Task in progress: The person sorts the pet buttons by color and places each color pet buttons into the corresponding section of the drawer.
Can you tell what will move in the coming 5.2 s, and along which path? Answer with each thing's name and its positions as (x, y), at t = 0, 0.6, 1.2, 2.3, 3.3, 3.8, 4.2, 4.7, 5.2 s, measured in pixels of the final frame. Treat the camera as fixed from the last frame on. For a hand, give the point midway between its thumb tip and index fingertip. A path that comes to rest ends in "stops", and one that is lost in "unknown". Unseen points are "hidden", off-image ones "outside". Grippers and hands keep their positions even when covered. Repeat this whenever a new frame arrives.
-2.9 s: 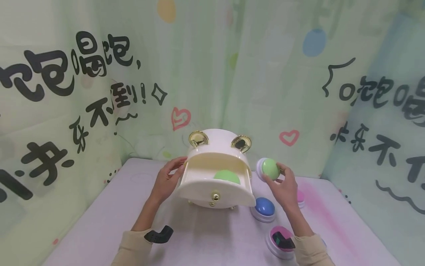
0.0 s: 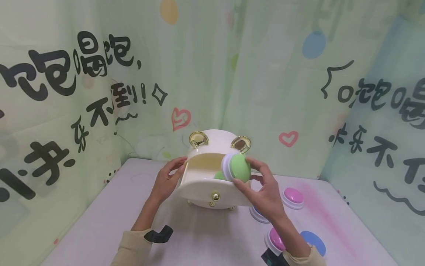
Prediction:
green pet button: (236, 168) (202, 168) (202, 168) (202, 168) (202, 168) (202, 168) (202, 168) (202, 168) hidden
white arched drawer with gold knob: (216, 189) (216, 189) (216, 189) (216, 189) (216, 190) (215, 190) (216, 185) (217, 174) (217, 169)
right hand: (245, 170) (240, 174) (241, 175) (225, 198) (216, 201) (215, 200) (217, 191) (220, 181) (220, 173)

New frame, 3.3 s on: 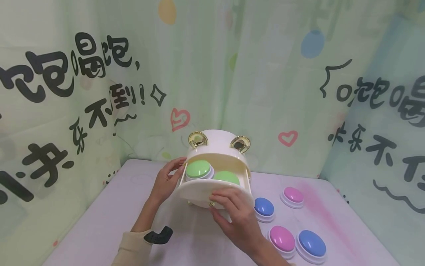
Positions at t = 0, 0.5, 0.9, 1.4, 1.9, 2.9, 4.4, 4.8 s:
white arched drawer with gold knob: (215, 190) (215, 190) (215, 185) (216, 174) (217, 169) stops
right hand: (215, 201) (215, 200) (217, 192) (219, 181) (219, 174) (218, 180) (219, 187) (220, 187)

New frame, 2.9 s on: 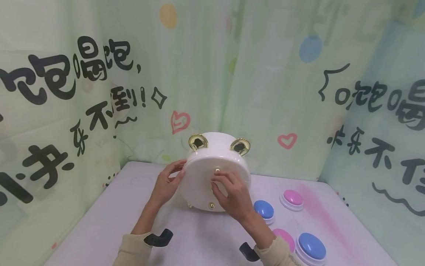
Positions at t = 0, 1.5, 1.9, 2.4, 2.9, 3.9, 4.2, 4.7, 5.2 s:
white rectangular drawer with gold knob: (211, 188) (213, 188) (213, 188) (213, 191) (214, 196) (214, 203) stops
right hand: (218, 182) (219, 189) (219, 189) (220, 193) (219, 201) (219, 213) (219, 214) (217, 215) (232, 207)

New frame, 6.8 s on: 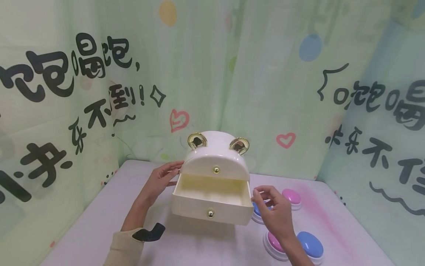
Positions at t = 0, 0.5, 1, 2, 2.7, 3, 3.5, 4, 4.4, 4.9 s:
blue pet button: (259, 210) (259, 210) (259, 210) (259, 210) (260, 208) (259, 208) (260, 209) (261, 208) (261, 208) (266, 202)
right hand: (259, 190) (261, 190) (258, 197) (259, 202) (262, 203) (262, 205) (263, 205) (263, 205) (264, 205) (270, 198)

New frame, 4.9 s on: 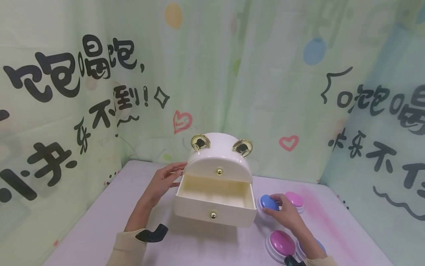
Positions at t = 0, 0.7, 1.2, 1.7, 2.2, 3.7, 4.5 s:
blue pet button: (269, 205) (274, 199) (274, 195) (273, 191) (270, 188) (244, 188) (239, 193)
right hand: (272, 201) (279, 197) (279, 193) (278, 189) (276, 187) (250, 189) (244, 191)

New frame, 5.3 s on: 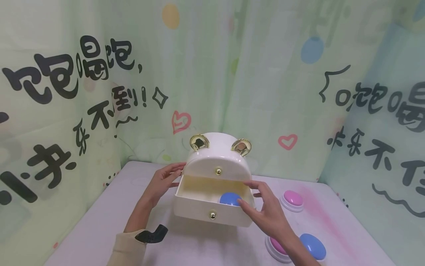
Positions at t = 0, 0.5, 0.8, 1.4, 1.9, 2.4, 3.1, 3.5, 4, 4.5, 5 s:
right hand: (247, 192) (253, 199) (262, 201) (283, 205) (289, 212) (301, 217) (307, 227) (305, 234) (305, 239) (304, 238) (306, 233)

